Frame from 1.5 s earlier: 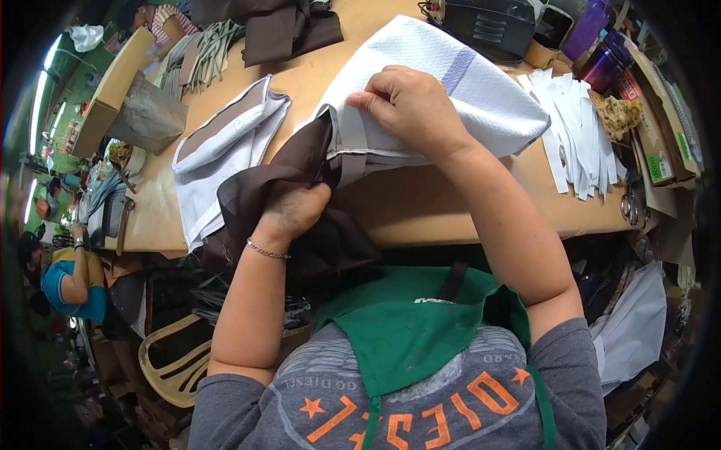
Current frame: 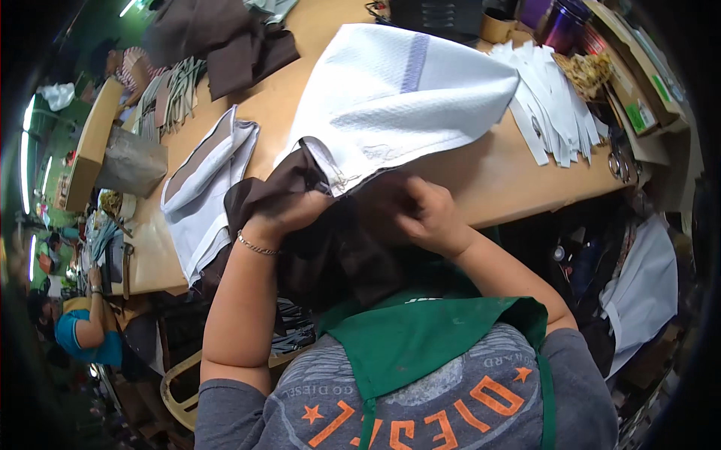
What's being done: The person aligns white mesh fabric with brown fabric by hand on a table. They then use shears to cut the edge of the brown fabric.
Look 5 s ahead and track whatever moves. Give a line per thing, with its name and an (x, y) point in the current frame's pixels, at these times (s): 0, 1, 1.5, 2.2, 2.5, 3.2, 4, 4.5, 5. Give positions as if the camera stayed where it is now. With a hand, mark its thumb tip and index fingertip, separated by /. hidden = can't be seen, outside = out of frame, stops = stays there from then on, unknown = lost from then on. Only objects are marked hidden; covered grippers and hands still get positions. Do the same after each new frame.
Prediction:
white mesh and brown fabric piece: (366, 141) (334, 165) (332, 179) (337, 170) (336, 163) (335, 156) (313, 132) (314, 138) (316, 142)
large metal shears: (617, 155) (617, 155) (617, 155) (617, 155) (613, 142) (606, 259) (471, 244) stops
left hand: (341, 174)/(346, 153) (305, 228)/(321, 214) (306, 249)/(310, 232) (247, 214)/(262, 202) (242, 214)/(256, 202) (250, 198)/(262, 186) (231, 136)/(258, 133) (227, 142)/(255, 140) (229, 145)/(254, 142)
right hand: (382, 207)/(383, 178) (360, 210)/(355, 199) (361, 218)/(362, 204) (612, 146)/(614, 146) (610, 161)/(619, 163) (596, 271)/(595, 281) (496, 307)/(518, 266) (501, 300)/(516, 267) (499, 300)/(515, 267)

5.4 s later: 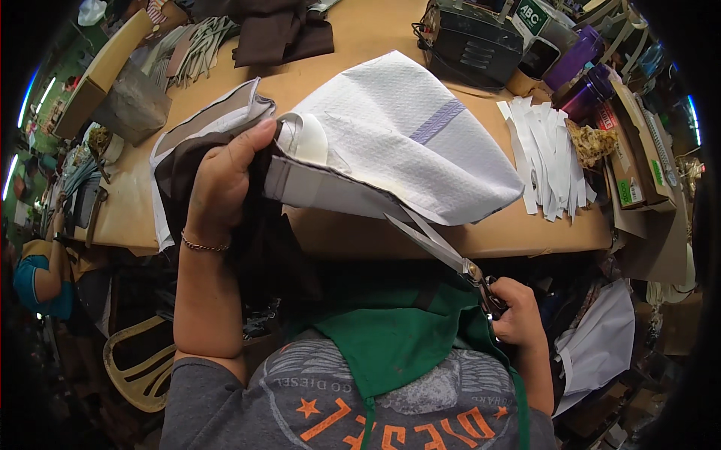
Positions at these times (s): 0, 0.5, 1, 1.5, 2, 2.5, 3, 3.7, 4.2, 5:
white mesh and brown fabric piece: (351, 148) (372, 183) (370, 184) (389, 198) (376, 182) (344, 210) (381, 194) (414, 173) (410, 173) (414, 190)
large metal shears: (470, 270) (465, 266) (472, 278) (442, 266) (463, 285) (595, 255) (589, 212) stops
left hand: (264, 122)/(287, 126) (289, 138)/(311, 150) (285, 133)/(310, 144) (321, 160)/(343, 176) (288, 153)/(304, 151) (275, 205)/(274, 196) (330, 201)/(326, 192) (378, 235)/(387, 200) (374, 242)/(383, 200) (394, 238)/(394, 229)
right hand: (473, 325)/(492, 298) (484, 341)/(502, 289) (490, 347)/(504, 300) (471, 341)/(485, 289) (493, 317)/(491, 302) (584, 278)/(583, 288) (592, 216)/(597, 215) (411, 222)/(414, 209) (390, 229)/(399, 220) (414, 236)/(423, 233)

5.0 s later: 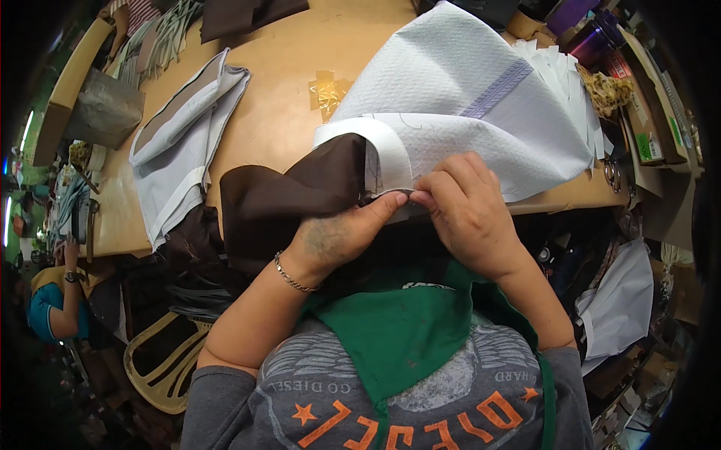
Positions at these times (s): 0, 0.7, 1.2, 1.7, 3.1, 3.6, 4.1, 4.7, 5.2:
white mesh and brown fabric piece: (417, 144) (423, 145) (425, 143) (426, 139) (423, 132) (426, 131) (425, 133) (429, 135) (374, 47)
left hand: (398, 203)/(398, 191) (415, 204)/(406, 192) (418, 215)/(403, 157) (422, 206)/(410, 159) (425, 189)/(429, 169) (401, 180)/(401, 162) (379, 161)/(378, 153) (407, 201)/(403, 174) (359, 66)/(349, 34)
right hand: (422, 198)/(432, 194) (433, 201)/(442, 197) (436, 201)/(445, 195) (439, 193)/(448, 187) (435, 177)/(444, 171) (440, 173)/(454, 167) (442, 176)/(454, 172) (441, 179)/(450, 175) (446, 161)/(474, 114)

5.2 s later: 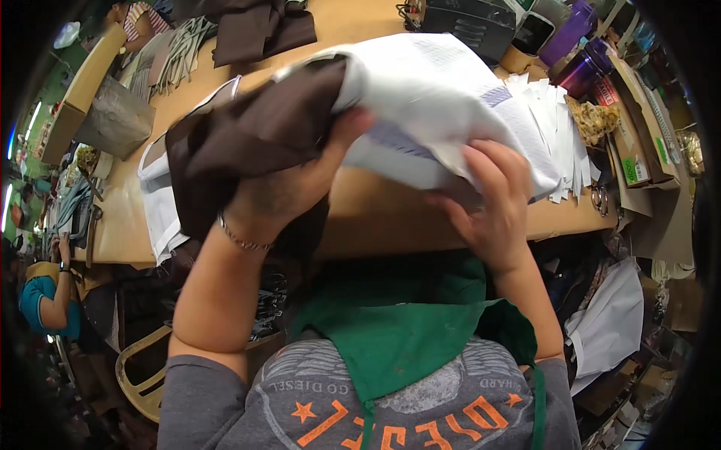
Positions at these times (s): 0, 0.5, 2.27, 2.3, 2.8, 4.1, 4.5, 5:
white mesh and brown fabric piece: (377, 96) (364, 178) (368, 193) (368, 192) (366, 193) (373, 179) (386, 179) (388, 177)
left hand: (364, 115)/(357, 84) (343, 222)/(335, 214) (347, 244)/(344, 232) (346, 244)/(344, 231) (352, 237)/(343, 229) (367, 235)/(356, 226) (414, 226)/(412, 221) (404, 214)/(414, 218)
right hand: (437, 198)/(463, 157) (439, 166)/(442, 155) (415, 248)/(415, 227) (417, 247)/(417, 226) (417, 241)/(416, 211) (402, 264)/(423, 216) (407, 260)/(425, 222) (409, 262)/(425, 225)

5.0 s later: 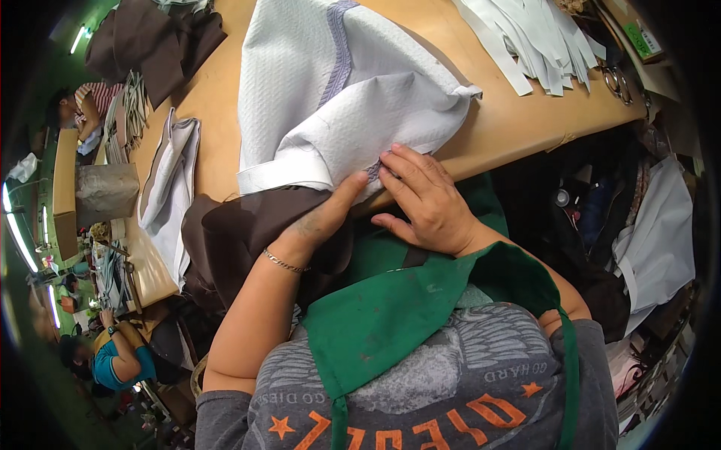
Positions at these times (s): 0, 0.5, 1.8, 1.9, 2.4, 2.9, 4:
white mesh and brown fabric piece: (324, 137) (318, 144) (301, 149) (272, 142) (314, 11) (658, 112) (666, 218)
left hand: (355, 170)/(376, 168) (362, 188)/(378, 179) (246, 243)/(230, 178) (203, 231)/(200, 160) (38, 254)/(34, 210) (168, 117)/(174, 106) (203, 165)/(197, 153)
right hand: (384, 219)/(385, 173) (388, 207)/(391, 168) (317, 212)/(286, 190) (308, 172)/(286, 154) outside unknown

